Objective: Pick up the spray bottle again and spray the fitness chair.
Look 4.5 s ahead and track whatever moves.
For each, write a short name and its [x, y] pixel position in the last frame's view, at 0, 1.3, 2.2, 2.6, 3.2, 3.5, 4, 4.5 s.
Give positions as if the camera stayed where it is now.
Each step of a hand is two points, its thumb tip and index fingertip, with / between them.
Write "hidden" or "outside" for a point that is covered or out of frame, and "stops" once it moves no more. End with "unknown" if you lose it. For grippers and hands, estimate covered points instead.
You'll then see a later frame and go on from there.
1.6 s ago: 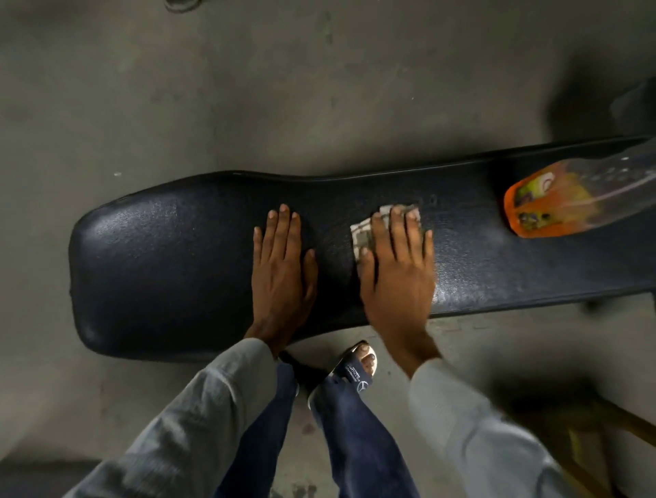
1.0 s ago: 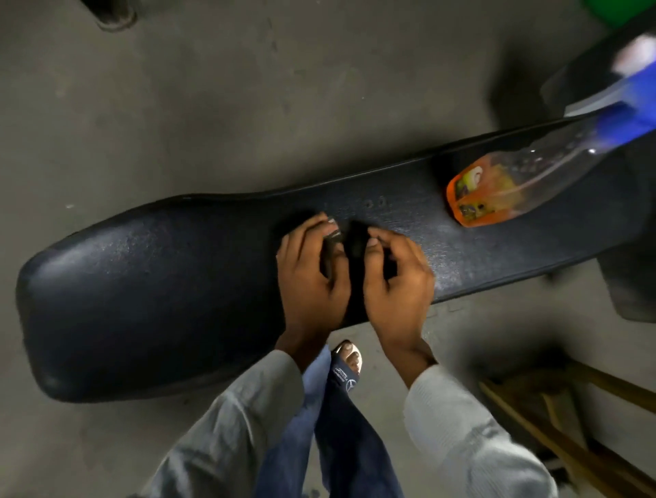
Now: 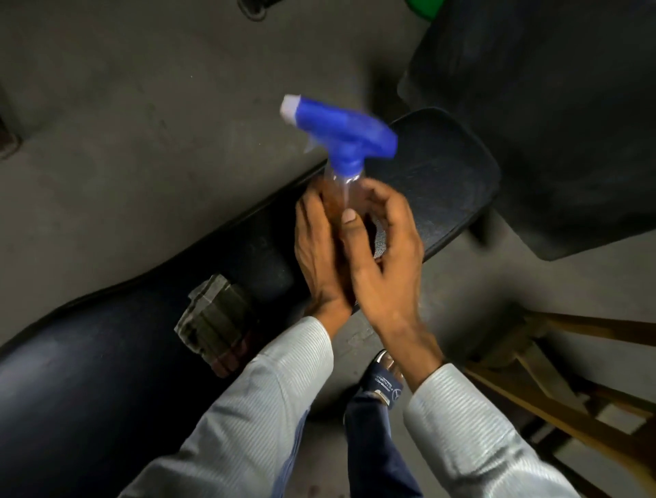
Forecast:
clear spray bottle with blue trigger head and orange liquid: [344, 180] [323, 311] [393, 328] [427, 332] [446, 271] [481, 283] [452, 309] [473, 328]
folded plaid rag: [218, 324] [207, 316] [220, 326] stops
left hand: [344, 205]/[330, 190] [246, 305]/[218, 286] [312, 301]/[287, 271] [345, 298]/[332, 264] [382, 264]/[366, 226] [388, 260]/[376, 222] [383, 259]/[364, 223] [385, 263]/[375, 232]
right hand: [351, 214]/[365, 183] [294, 291]/[321, 311] [367, 268]/[378, 295] [415, 270]/[412, 290] [433, 206]/[430, 232] [484, 218]/[475, 238] [430, 252]/[432, 276] [471, 265]/[469, 292]

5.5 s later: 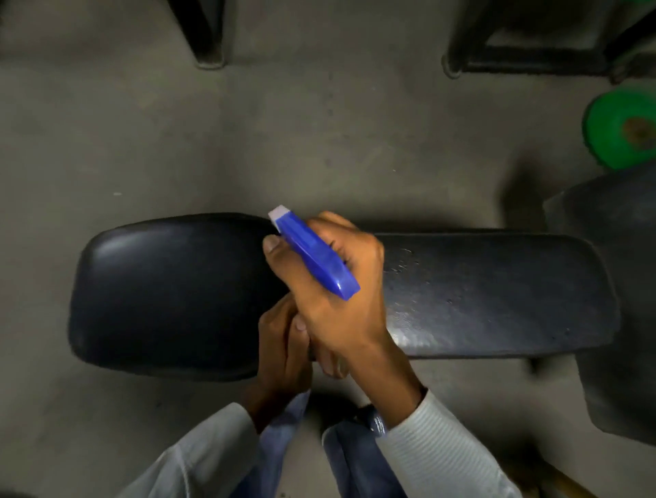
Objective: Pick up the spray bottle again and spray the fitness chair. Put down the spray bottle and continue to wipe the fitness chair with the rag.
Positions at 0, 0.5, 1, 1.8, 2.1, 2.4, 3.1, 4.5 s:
clear spray bottle with blue trigger head and orange liquid: [316, 282] [148, 293] [219, 299] [188, 306] stops
folded plaid rag: [342, 301] [342, 301] [342, 301] [342, 301] [341, 290] [353, 294] [433, 301] [463, 283]
right hand: [273, 239]/[313, 273] [77, 272]/[87, 263] [144, 325]/[205, 302] [217, 351]/[246, 291] [317, 300]/[324, 280] [352, 298]/[367, 268] [426, 301]/[449, 278] [463, 292]/[479, 265]

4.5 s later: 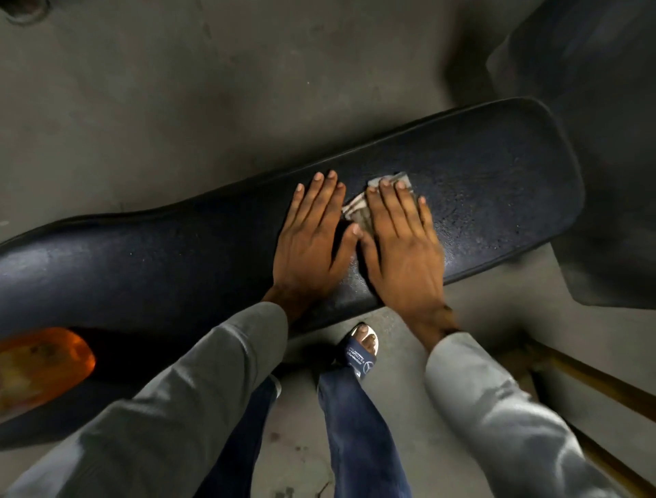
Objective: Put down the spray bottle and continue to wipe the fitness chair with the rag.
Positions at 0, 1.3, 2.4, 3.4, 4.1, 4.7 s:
folded plaid rag: [377, 211] [522, 194] [490, 124] [468, 152] [395, 212] [391, 199]
left hand: [349, 222]/[333, 181] [352, 224]/[335, 179] [353, 228]/[336, 178] [353, 228]/[336, 179] [354, 225]/[335, 179] [425, 233]/[423, 192]
right hand: [369, 227]/[383, 184] [508, 190]/[548, 169] [476, 115]/[506, 90] [451, 152]/[481, 119] [471, 195]/[491, 175] [473, 198]/[494, 172]

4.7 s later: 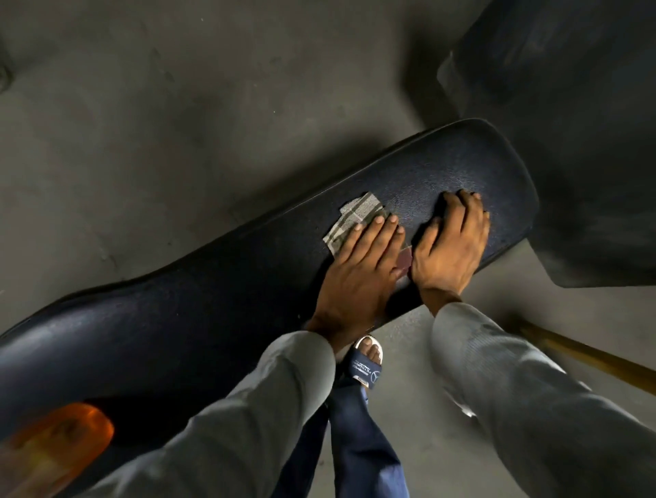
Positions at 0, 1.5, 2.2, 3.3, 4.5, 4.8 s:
folded plaid rag: [365, 232] [353, 200] [329, 269] [367, 203] [355, 254] [352, 267]
left hand: [399, 262]/[393, 223] [384, 221]/[373, 182] [362, 288]/[342, 249] [320, 269]/[304, 237] [315, 270]/[304, 238] [282, 304]/[280, 276]
right hand: [440, 220]/[455, 194] [437, 222]/[454, 194] [437, 224]/[455, 195] [356, 220]/[354, 181] [332, 270]/[336, 234] [362, 270]/[388, 240]

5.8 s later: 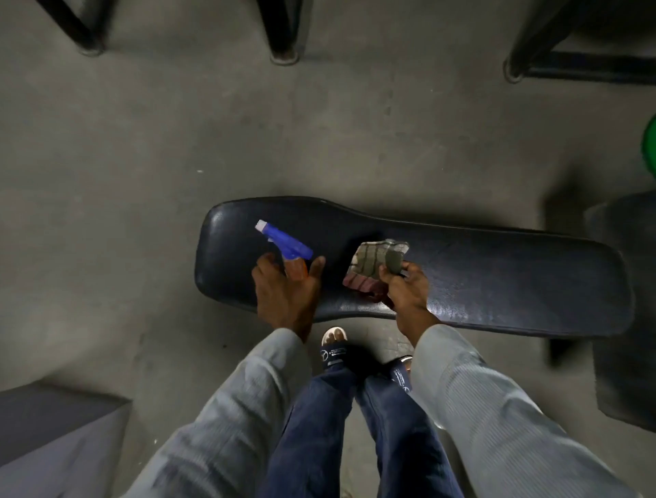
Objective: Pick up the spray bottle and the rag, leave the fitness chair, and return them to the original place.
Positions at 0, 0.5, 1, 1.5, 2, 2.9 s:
clear spray bottle with blue trigger head and orange liquid: [291, 257] [307, 246] [446, 247] outside outside outside
folded plaid rag: [374, 269] [388, 262] [541, 310] outside outside outside
left hand: [320, 259]/[281, 262] [322, 244]/[312, 261] [488, 279]/[457, 277] outside outside outside
right hand: [377, 267]/[389, 262] [395, 266]/[406, 259] [556, 319]/[569, 316] outside outside outside

